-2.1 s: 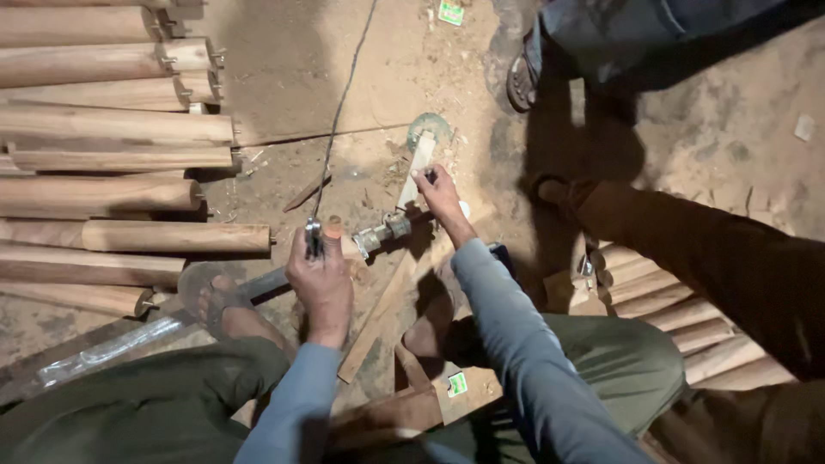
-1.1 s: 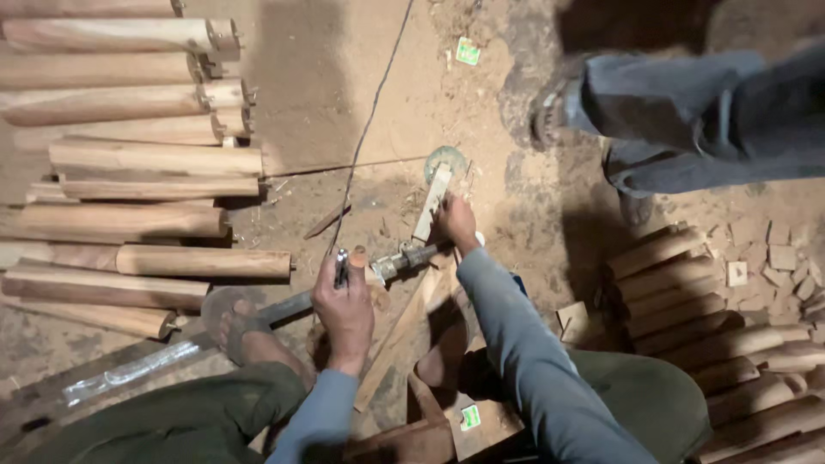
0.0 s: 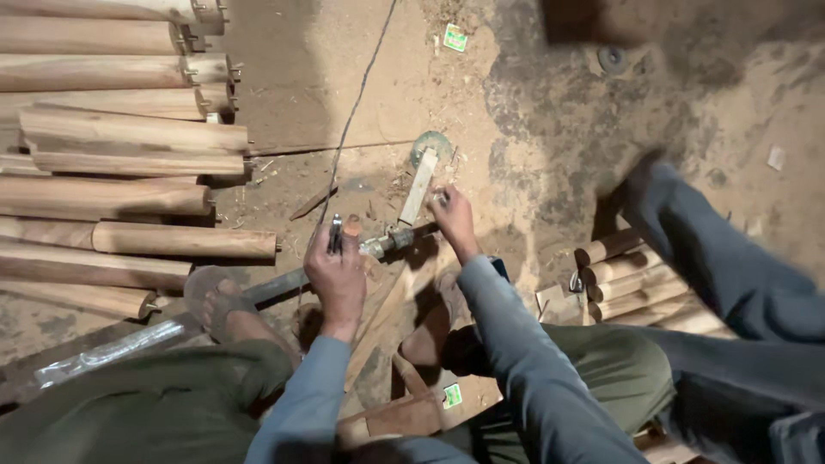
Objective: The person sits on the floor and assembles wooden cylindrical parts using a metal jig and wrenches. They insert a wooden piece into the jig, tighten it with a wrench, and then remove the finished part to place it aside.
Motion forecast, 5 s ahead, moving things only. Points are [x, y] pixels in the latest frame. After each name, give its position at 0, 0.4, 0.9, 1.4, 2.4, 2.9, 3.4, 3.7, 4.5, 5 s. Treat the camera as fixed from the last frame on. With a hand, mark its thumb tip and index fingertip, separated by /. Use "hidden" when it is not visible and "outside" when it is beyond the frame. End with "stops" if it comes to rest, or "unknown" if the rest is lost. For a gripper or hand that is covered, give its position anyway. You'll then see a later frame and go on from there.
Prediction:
steel wrenches: [335, 236] [361, 232] [266, 326] [179, 357] [360, 328] [313, 300] [326, 269] [314, 324] [159, 403] [133, 408]
wooden cylinder leg with bolt: [365, 264] [398, 269] [298, 193] [124, 126] stops
wooden cylinder leg with drilled hole: hidden hidden hidden hidden [662, 270] [659, 259] [686, 256] [708, 243] [332, 421] [341, 292]
metal clamp screw handle: [436, 206] hidden hidden hidden [425, 245] stops
left hand: [354, 220]/[347, 233] [371, 232]/[368, 235] [288, 336]/[317, 318] [157, 312]/[206, 326] [358, 291]/[365, 312] [323, 283]/[333, 306] [321, 240]/[339, 278] [305, 272]/[322, 299] [57, 368]/[125, 355] [37, 374]/[121, 347]
right hand: [430, 200]/[439, 198] [404, 309]/[417, 258] [259, 239]/[254, 175] [161, 81]/[171, 55] [579, 318]/[593, 315] [598, 263]/[624, 277] [685, 267]/[665, 260] [705, 287]/[685, 269] [331, 360]/[338, 292] [351, 270]/[358, 256]

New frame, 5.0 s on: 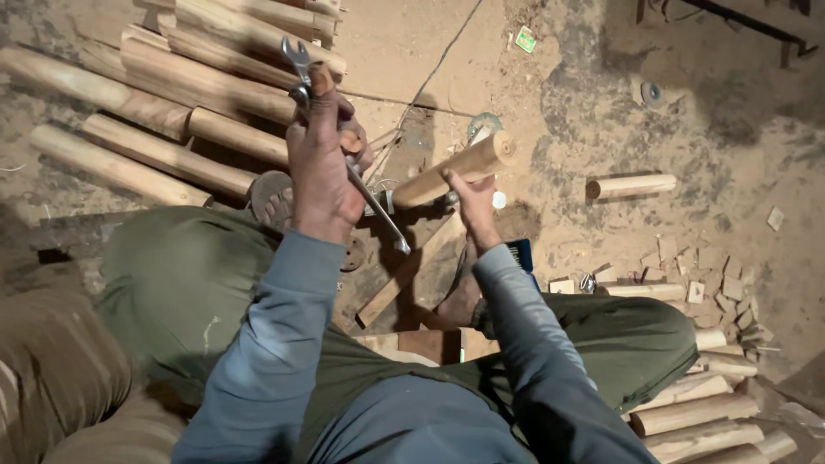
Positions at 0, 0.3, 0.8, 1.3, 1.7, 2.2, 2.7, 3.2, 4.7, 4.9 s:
steel wrenches: [343, 155] [349, 144] [394, 136] [433, 145] [453, 178] [445, 178] [447, 174] [448, 186] [385, 212] [408, 188]
wooden cylinder leg with drilled hole: [451, 171] [442, 178] [433, 187] [468, 161] [465, 123] [454, 118] [458, 133] [465, 143] [451, 167] [451, 167]
metal clamp screw handle: [470, 211] [470, 211] [470, 211] [478, 205] [473, 204] [469, 159] [476, 169] [479, 192] [489, 138] [487, 119]
left hand: [320, 79]/[339, 110] [334, 73]/[349, 109] [424, 102]/[408, 129] [454, 132]/[440, 147] [477, 147]/[475, 165] [466, 143]/[465, 161] [465, 142]/[465, 159] [466, 148]/[466, 163] [410, 205]/[410, 220] [427, 187]/[426, 204]
right hand: [447, 171]/[452, 163] [433, 196]/[438, 163] [411, 205]/[419, 173] [477, 194]/[498, 185] [484, 196]/[496, 193] [490, 151]/[496, 147] [489, 211]/[489, 202] [484, 217]/[488, 217] [506, 96]/[507, 103] [500, 98]/[508, 105]

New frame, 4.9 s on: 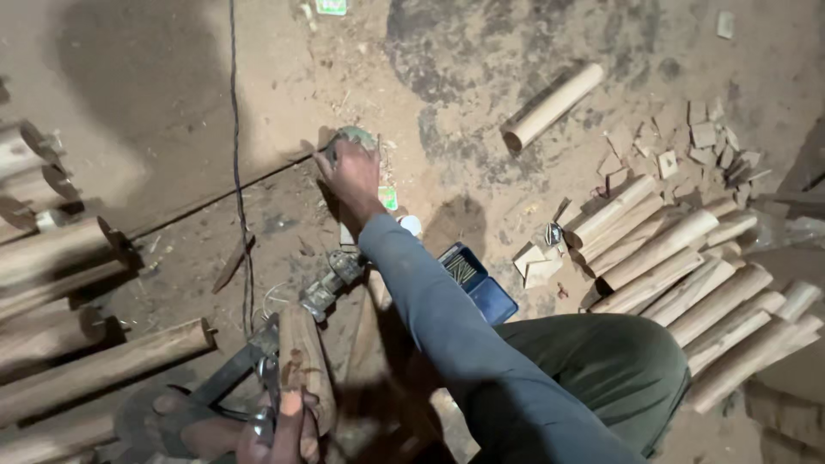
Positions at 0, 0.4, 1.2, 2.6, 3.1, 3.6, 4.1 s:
steel wrenches: [264, 412] [313, 458] outside outside outside outside outside
metal clamp screw handle: [330, 174] [342, 196] stops
brass threaded bolt: hidden hidden hidden [465, 358] outside outside outside
left hand: [288, 391]/[302, 404] [302, 418]/[300, 422] [415, 435]/[414, 462] outside outside outside outside
right hand: [325, 154]/[341, 154] [465, 258]/[467, 256] [454, 274]/[453, 267] [484, 368]/[487, 348] outside outside outside

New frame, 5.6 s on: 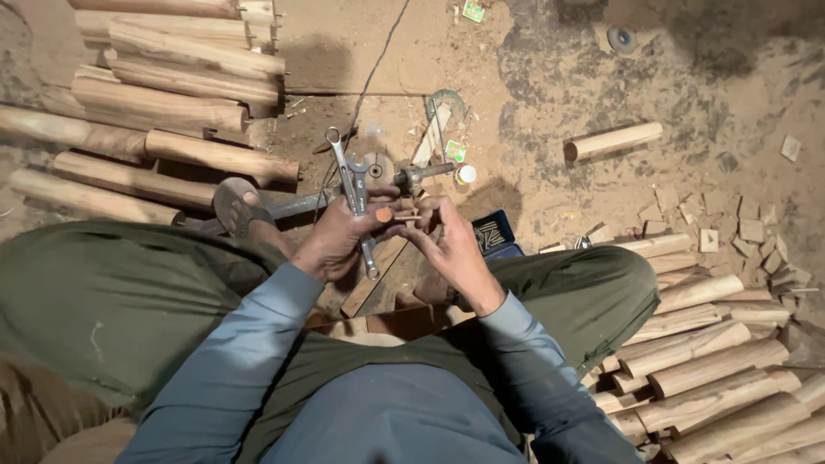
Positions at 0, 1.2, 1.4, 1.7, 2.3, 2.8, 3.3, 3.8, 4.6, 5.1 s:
steel wrenches: [353, 201] [342, 182] [348, 187] [349, 183] [349, 188] [360, 197] [356, 201] stops
brass threaded bolt: [407, 218] [375, 216] hidden hidden hidden [393, 212] [394, 214] [392, 217] [395, 215] [402, 218]
left hand: [392, 210]/[394, 191] [361, 181]/[375, 189] [364, 181]/[380, 188] [366, 180]/[380, 188] [370, 180]/[382, 190] [385, 191]/[397, 183] [384, 192]/[382, 182] [384, 194]/[384, 186] [385, 196]/[390, 192] [389, 198]/[388, 193]
right hand: [410, 231]/[425, 216] [377, 247]/[377, 236] [369, 264]/[365, 252] [367, 271]/[362, 261] [372, 276]/[365, 261] [406, 224]/[409, 215] [412, 226]/[408, 212] [408, 227]/[405, 216] [412, 221]/[414, 217] [409, 214]/[415, 218]

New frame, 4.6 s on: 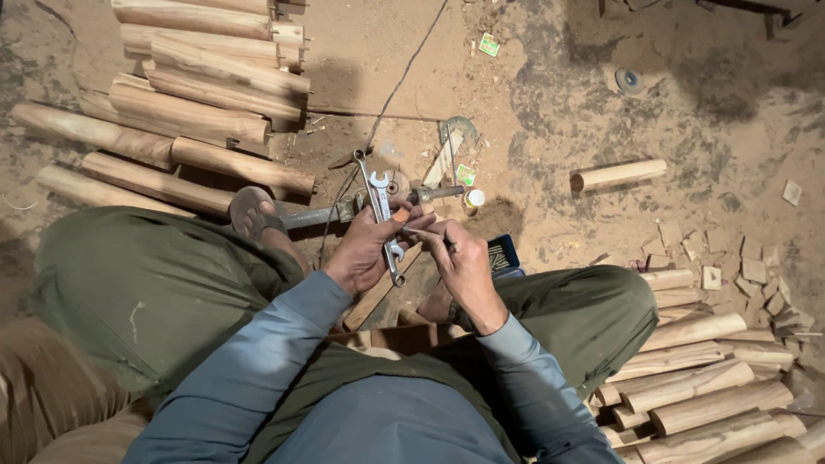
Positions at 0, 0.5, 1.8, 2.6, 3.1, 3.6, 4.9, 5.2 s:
steel wrenches: [380, 217] [378, 216] [382, 216] [375, 213] [383, 216] [383, 213] [337, 172] [332, 174]
brass threaded bolt: [410, 228] [416, 231] [423, 230] [436, 220] [427, 229] [428, 230] [482, 203] [489, 213]
left hand: [402, 209]/[406, 207] [405, 212]/[404, 208] [389, 200]/[411, 188] [400, 207]/[403, 208] [420, 225]/[416, 228] [412, 218]/[409, 222] [339, 164]/[354, 169] [336, 168]/[345, 160]
right hand: [425, 234]/[428, 230] [423, 227]/[428, 232] [428, 235]/[417, 247] [447, 224]/[439, 236] [427, 242]/[428, 229] [433, 242]/[422, 230] [486, 205]/[490, 203] [493, 214]/[496, 215]

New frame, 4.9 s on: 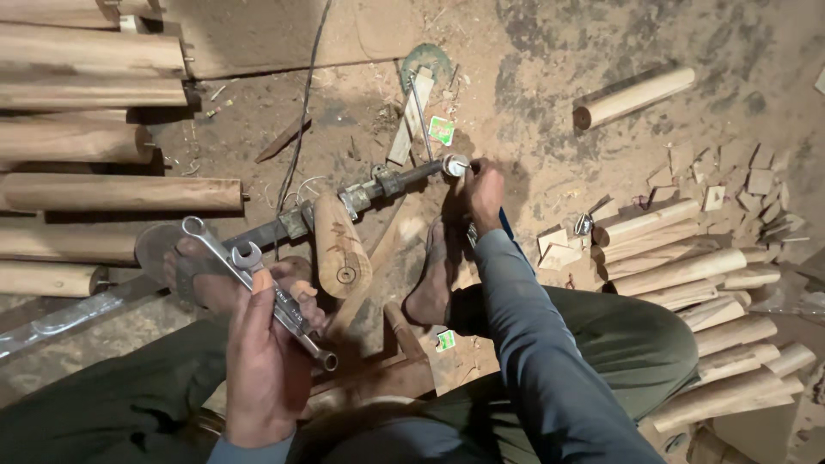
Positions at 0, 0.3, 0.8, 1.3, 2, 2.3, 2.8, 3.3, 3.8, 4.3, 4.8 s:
steel wrenches: [258, 290] [249, 289] [258, 282] [257, 283] [221, 257] [245, 250] [275, 237] [281, 216] [280, 206] [285, 219] [295, 225]
brass threaded bolt: [463, 166] [471, 173] [457, 166] [464, 168] [454, 202] [358, 309] [336, 295] [338, 271] [336, 274] [341, 274] [346, 273]
flat wooden stick: [371, 271] [371, 271] [371, 271] [371, 271] [371, 271] [371, 271] [371, 271] [371, 271] [359, 274] [430, 355] [487, 305]
left hand: [257, 279]/[283, 268] [253, 281]/[265, 251] [257, 274]/[272, 256] [252, 275]/[280, 264] [271, 260]/[172, 236] [305, 293]/[297, 253] [346, 301]/[333, 270] [339, 283]/[337, 270] [345, 282]/[335, 265] [343, 282]/[337, 273] [356, 287]/[340, 275]
right hand: [468, 170]/[472, 165] [477, 176]/[480, 174] [458, 169]/[463, 165] [474, 169]/[476, 166] [464, 202]/[465, 189] [375, 318]/[374, 303] [343, 322]/[339, 303] [408, 218]/[409, 219] [369, 255]/[359, 247] outside/[491, 398] outside/[514, 432]

